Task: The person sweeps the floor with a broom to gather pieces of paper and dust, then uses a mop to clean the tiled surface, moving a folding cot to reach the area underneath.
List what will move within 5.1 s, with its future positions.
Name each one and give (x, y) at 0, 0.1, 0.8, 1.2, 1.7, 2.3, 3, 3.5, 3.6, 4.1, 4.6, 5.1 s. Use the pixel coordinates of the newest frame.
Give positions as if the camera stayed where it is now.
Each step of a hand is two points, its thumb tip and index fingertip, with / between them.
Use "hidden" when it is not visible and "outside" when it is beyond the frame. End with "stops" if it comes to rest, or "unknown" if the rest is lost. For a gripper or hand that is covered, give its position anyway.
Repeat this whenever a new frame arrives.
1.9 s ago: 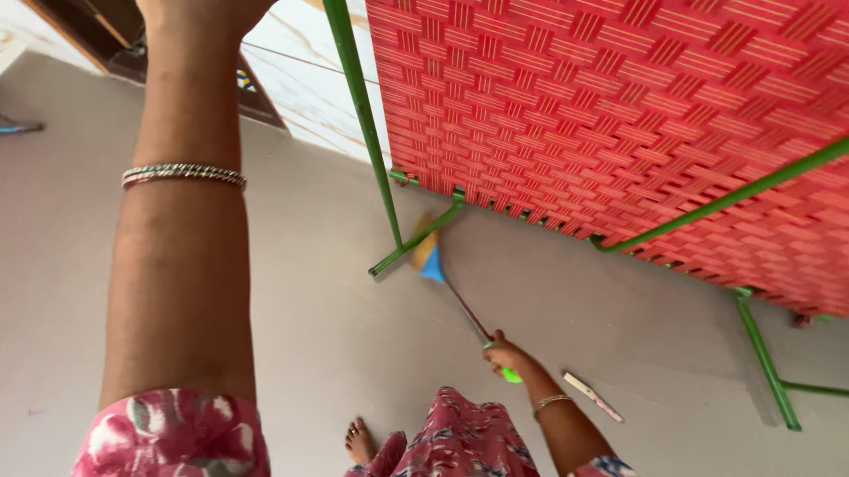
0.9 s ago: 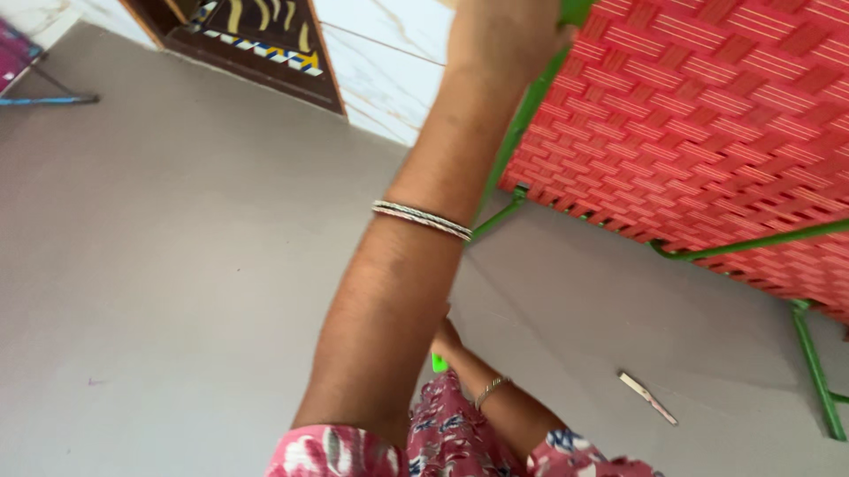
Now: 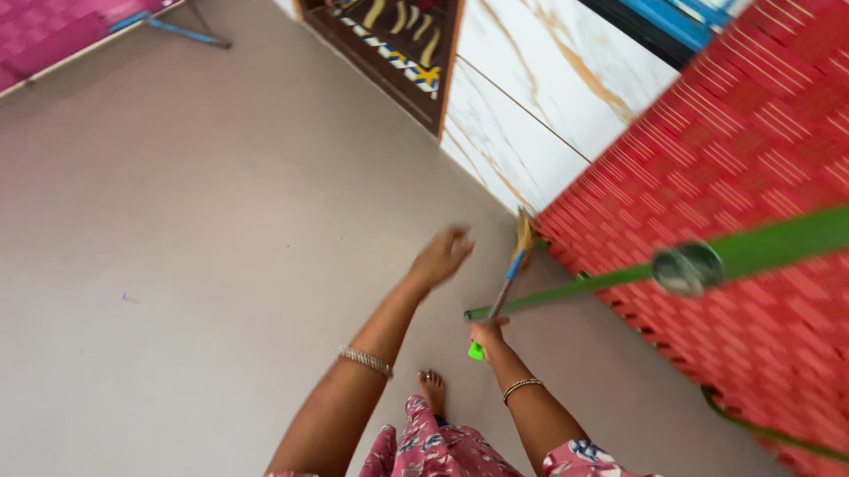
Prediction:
broom with blue collar and green grip: (505, 288) (489, 273) (445, 235) (298, 333) (286, 308) (354, 364) (349, 371) outside outside (247, 308) (425, 215) (250, 299)
left hand: (479, 249)/(470, 233) (463, 271)/(454, 257) (434, 300)/(435, 300) (322, 340)/(343, 336) (346, 340)/(355, 343) (331, 419)/(333, 409) (313, 460)/(318, 444) outside outside (339, 346)/(345, 352) (368, 285)/(371, 280) (304, 303)/(309, 305)
right hand: (462, 319)/(486, 306) (458, 308)/(481, 295) (439, 283)/(427, 277) (355, 364)/(347, 342) (349, 354)/(351, 326) (368, 426)/(372, 427) (335, 433)/(344, 427) outside outside (334, 372)/(335, 367) (406, 246)/(408, 244) (309, 311)/(311, 312)

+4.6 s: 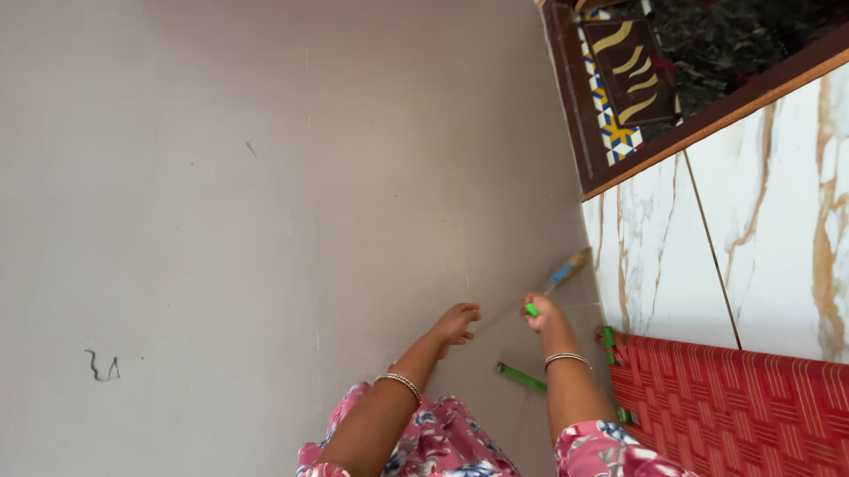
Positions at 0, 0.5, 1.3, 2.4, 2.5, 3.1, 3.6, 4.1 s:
broom with blue collar and green grip: (554, 281) (366, 247) (543, 232) (425, 91) (467, 104) (550, 96) (574, 40) (439, 65)
left hand: (476, 315)/(476, 308) (407, 284)/(405, 284) (500, 236)/(500, 239) (437, 143)/(439, 161) (461, 146)/(458, 166) (519, 69)/(512, 85) (539, 66)/(537, 77) (455, 93)/(449, 101)
right hand: (516, 292)/(520, 293) (405, 293)/(407, 295) (493, 234)/(489, 235) (419, 160)/(419, 161) (441, 154)/(436, 158) (509, 90)/(502, 92) (545, 79)/(549, 80) (451, 113)/(455, 122)

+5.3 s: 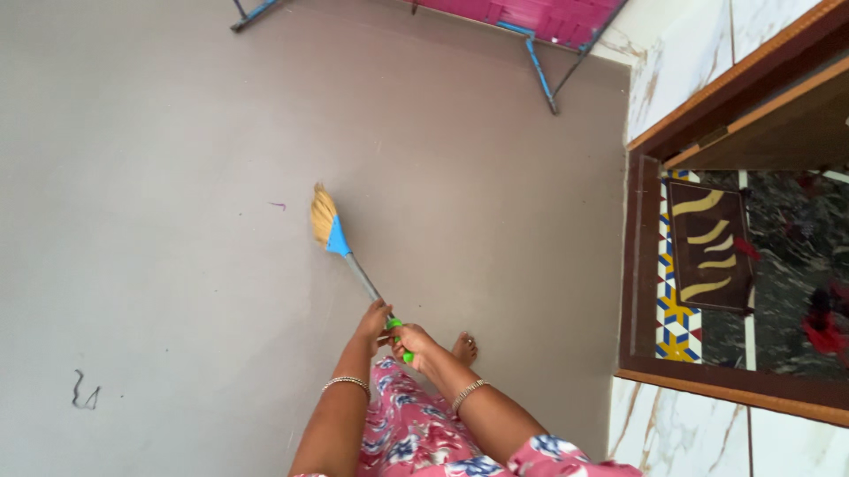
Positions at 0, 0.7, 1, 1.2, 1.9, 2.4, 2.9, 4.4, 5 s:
broom with blue collar and green grip: (357, 270) (333, 304) (294, 260) (378, 220) (574, 246) (489, 164) (650, 198) (691, 76) (719, 31)
left hand: (391, 306)/(384, 298) (346, 328)/(349, 334) (340, 291)/(328, 288) (400, 279)/(393, 270) (504, 232)/(499, 231) (521, 209)/(502, 210) (602, 203)/(597, 206) outside outside
right hand: (387, 334)/(384, 336) (330, 359)/(331, 361) (345, 323)/(348, 323) (394, 296)/(393, 297) (528, 265)/(532, 270) (514, 230)/(516, 227) (604, 216)/(606, 221) (661, 105)/(670, 107) (704, 64)/(711, 66)

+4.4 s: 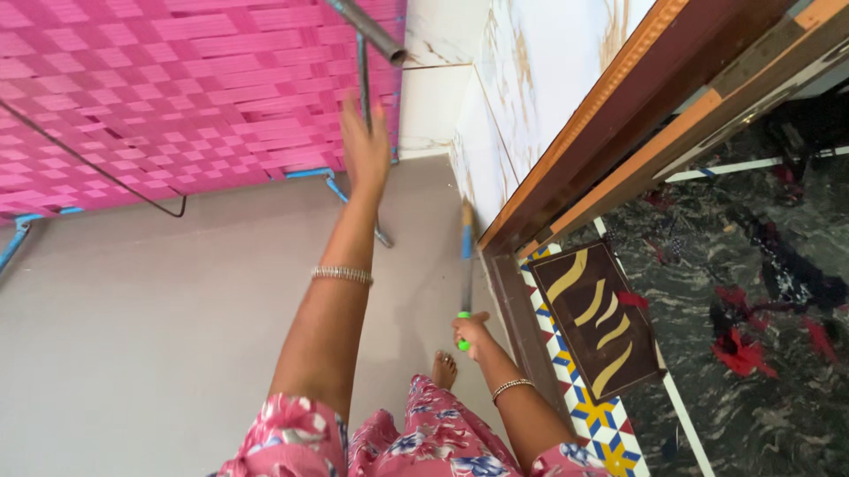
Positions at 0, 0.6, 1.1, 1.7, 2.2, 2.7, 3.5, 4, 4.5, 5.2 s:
broom with blue collar and green grip: (467, 273) (479, 193) (442, 191) (425, 220) (453, 238) (484, 240) (363, 289) (248, 379) (331, 390) outside
left hand: (382, 115)/(354, 98) (385, 33)/outside (376, 22)/outside (375, 12)/outside (373, 14)/outside (379, 25)/(359, 5) (376, 350)/(374, 343) (310, 394)/(323, 391) (326, 429)/(342, 433) (192, 454)/(215, 456)
right hand: (449, 324)/(461, 316) (479, 239)/(488, 235) (477, 230)/(480, 226) (454, 258)/(461, 247) (469, 286)/(483, 269) (477, 293)/(485, 287) (370, 339)/(377, 334) (308, 390)/(311, 395) (330, 444)/(332, 445) outside

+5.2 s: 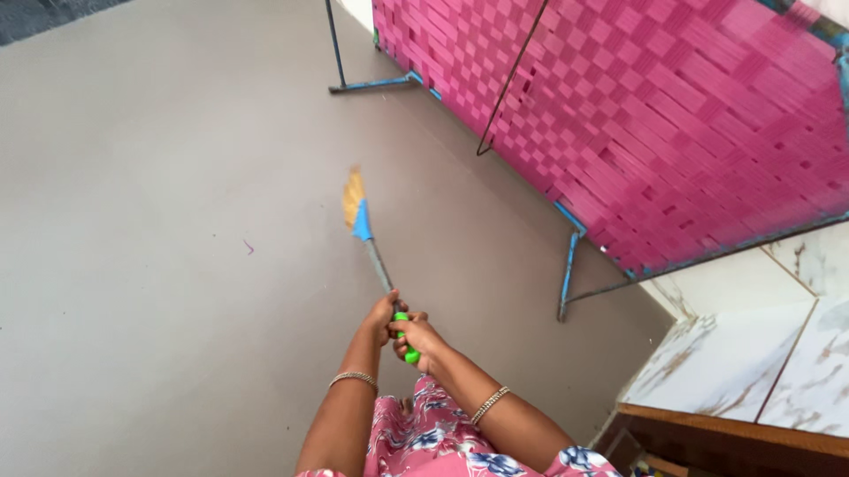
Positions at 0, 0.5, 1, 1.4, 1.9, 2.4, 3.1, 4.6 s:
broom with blue collar and green grip: (377, 261) (512, 230) (526, 179) (433, 160) (485, 165) (403, 208) (387, 255) (425, 52)
left hand: (396, 286)/(403, 303) (483, 257)/(483, 257) (487, 203)/(487, 207) (443, 195)/(440, 196) (463, 206)/(464, 206) (402, 225)/(397, 225) (384, 260)/(390, 269) (426, 65)/(422, 77)
right hand: (390, 322)/(395, 323) (486, 252)/(496, 254) (497, 196)/(507, 203) (436, 200)/(443, 201) (467, 203)/(482, 201) (394, 257)/(395, 259) (357, 281)/(359, 280) (432, 80)/(439, 75)

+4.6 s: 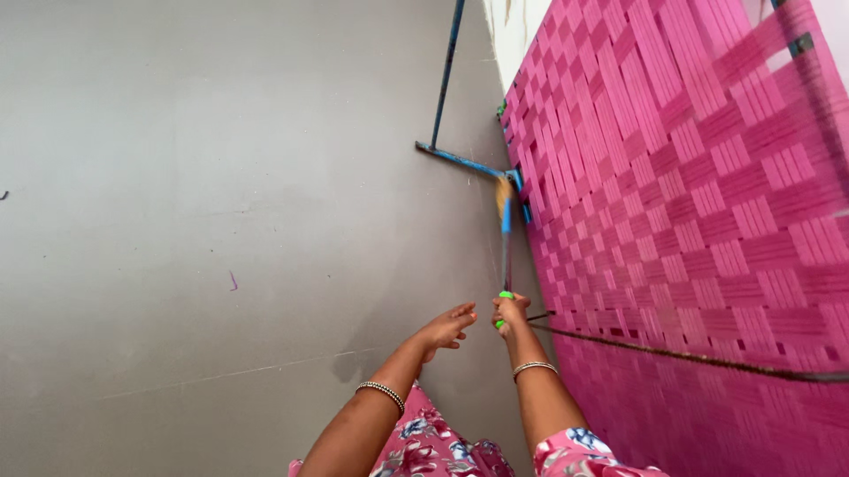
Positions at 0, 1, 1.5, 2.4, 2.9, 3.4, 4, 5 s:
broom with blue collar and green grip: (505, 253) (486, 297) (338, 303) (275, 339) (328, 285) (234, 216) (288, 465) (309, 147)
left hand: (474, 317)/(470, 305) (431, 344)/(434, 336) (349, 356)/(352, 349) (264, 367)/(272, 367) (300, 307)/(315, 316) (270, 254)/(293, 247) (310, 431)/(323, 417) (374, 188)/(370, 188)
right hand: (489, 297)/(505, 291) (448, 339)/(461, 338) (344, 364)/(361, 349) (247, 377)/(245, 379) (285, 321)/(285, 317) (290, 284)/(291, 282) (370, 420)/(349, 405) (340, 174)/(346, 173)

